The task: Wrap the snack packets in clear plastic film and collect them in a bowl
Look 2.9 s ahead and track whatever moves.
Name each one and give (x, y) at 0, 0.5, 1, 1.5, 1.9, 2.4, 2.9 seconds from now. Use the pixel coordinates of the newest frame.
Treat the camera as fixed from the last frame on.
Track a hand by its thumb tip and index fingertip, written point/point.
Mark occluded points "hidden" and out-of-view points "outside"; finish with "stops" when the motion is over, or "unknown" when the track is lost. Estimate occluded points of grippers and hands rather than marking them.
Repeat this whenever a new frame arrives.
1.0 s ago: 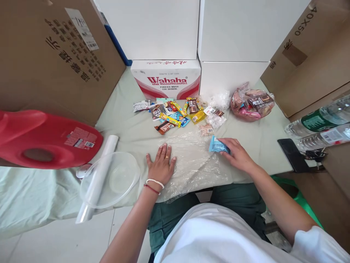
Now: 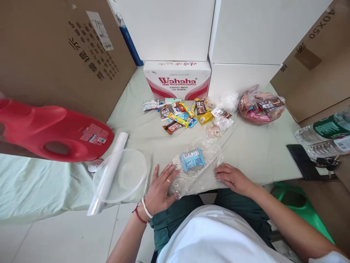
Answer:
light blue snack packet: (192, 160) (192, 160) (192, 160) (190, 156) (192, 154) (184, 155) (192, 145)
clear plastic film sheet: (198, 169) (190, 153) (192, 155) (194, 157) (198, 154) (184, 155) (192, 144)
left hand: (177, 192)/(180, 171) (169, 151)/(173, 155) (172, 152)/(163, 143) (168, 151)/(168, 152) (194, 162)/(197, 153) (194, 174)/(197, 170) (176, 175)/(181, 173)
right hand: (220, 179)/(215, 180) (211, 146)/(214, 151) (180, 138)/(179, 138) (188, 170)/(179, 166) (205, 164)/(198, 161) (186, 150)/(185, 151) (202, 148)/(193, 145)

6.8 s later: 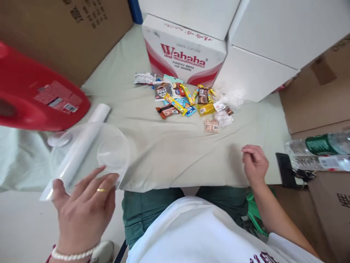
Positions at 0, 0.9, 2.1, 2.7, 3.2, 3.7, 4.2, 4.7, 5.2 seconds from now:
clear plastic film sheet: hidden hidden (194, 168) (190, 163) (205, 161) (197, 161) (207, 155) (206, 163) (182, 149)
left hand: (117, 182)/(125, 178) (172, 174)/(178, 169) (205, 163)/(199, 156) (194, 158)/(189, 157) (201, 166)/(195, 164) (180, 159)/(178, 163) (199, 171)/(204, 171) (201, 163)/(190, 156) (155, 144)/(154, 146)

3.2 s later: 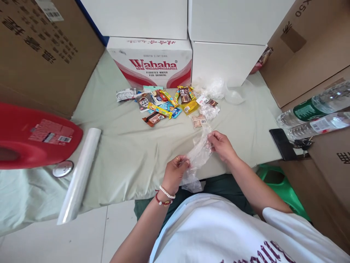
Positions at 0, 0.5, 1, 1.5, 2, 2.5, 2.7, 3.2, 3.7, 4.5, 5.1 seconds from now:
clear plastic film sheet: (198, 155) (190, 157) (197, 149) (199, 157) (173, 150) (173, 153) (180, 159) (182, 159) (182, 157) (182, 157) (176, 152)
red and white snack packet: hidden hidden hidden hidden hidden hidden hidden hidden (160, 95) (176, 127) (194, 143)
left hand: (192, 161)/(189, 160) (171, 160)/(172, 164) (192, 166)/(197, 165) (193, 158)/(184, 155) (145, 151)/(146, 154) (162, 155)/(160, 142) (166, 158)/(166, 144) (165, 155)/(161, 141) stops
right hand: (207, 134)/(209, 139) (206, 132)/(207, 138) (203, 147)/(202, 154) (207, 145)/(209, 147) (193, 127)/(195, 130) (197, 137)/(196, 133) (209, 142)/(205, 138) (218, 163)/(211, 160) (160, 98)/(164, 97) (177, 130)/(171, 119) (199, 148)/(191, 140)

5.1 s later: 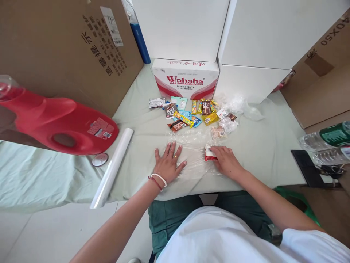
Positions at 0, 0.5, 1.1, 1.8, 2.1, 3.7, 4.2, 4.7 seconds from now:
clear plastic film sheet: (194, 159) (192, 161) (199, 154) (191, 163) (193, 160) (190, 157) (201, 154) (198, 154)
red and white snack packet: (211, 153) (192, 151) (241, 178) (193, 158) (192, 158) (192, 155) stops
left hand: (185, 161)/(182, 147) (187, 164)/(182, 147) (187, 163)/(179, 145) (182, 164)/(178, 146) (161, 180)/(178, 163) (161, 162)/(165, 157) (193, 158)/(193, 156) (195, 168)/(197, 156)
right hand: (217, 158)/(209, 149) (201, 152)/(190, 146) (243, 176)/(231, 175) (205, 171)/(197, 158) (215, 176)/(208, 174) (196, 166)/(184, 163) (197, 176)/(190, 171) (210, 153)/(208, 152)

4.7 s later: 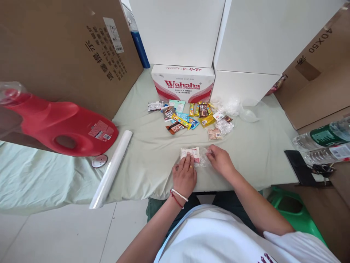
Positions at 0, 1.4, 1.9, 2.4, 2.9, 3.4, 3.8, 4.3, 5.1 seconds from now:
clear plastic film sheet: (195, 156) (248, 110) (248, 111) stops
red and white snack packet: (190, 155) (248, 110) (248, 111) stops
clear plastic film sheet: hidden hidden hidden (234, 128) (232, 163) (218, 163) (212, 161) (210, 163) (188, 153)
left hand: (192, 169)/(194, 157) (171, 175)/(175, 169) (171, 175)/(175, 170) (197, 162)/(199, 161) (206, 163)/(206, 155) (192, 154)/(186, 165) (186, 150)/(180, 155) (185, 160)/(184, 151) (182, 167)/(180, 152)
right hand: (207, 154)/(205, 154) (252, 104)/(252, 105) (222, 102)/(219, 98) (223, 147)/(224, 147) (229, 165)/(224, 163) (223, 142)/(221, 143) (215, 160)/(218, 149) (214, 158)/(215, 150) (172, 111)/(178, 108)

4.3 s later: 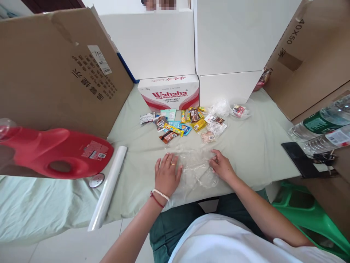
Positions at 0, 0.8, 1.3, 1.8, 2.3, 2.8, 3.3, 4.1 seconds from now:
clear plastic film sheet: (196, 169) (172, 163) (172, 163) (172, 163) (190, 174) (190, 168) (192, 171) (200, 171)
brown and white snack packet: (161, 123) (161, 123) (161, 123) (165, 106) (179, 178) (209, 163) (189, 160) (197, 169)
left hand: (179, 168)/(178, 159) (179, 176)/(175, 160) (179, 175)/(175, 160) (178, 175)/(174, 160) (176, 176)/(174, 161) (180, 175)/(173, 158) stops
right hand: (209, 161)/(210, 152) (163, 121)/(169, 116) unknown

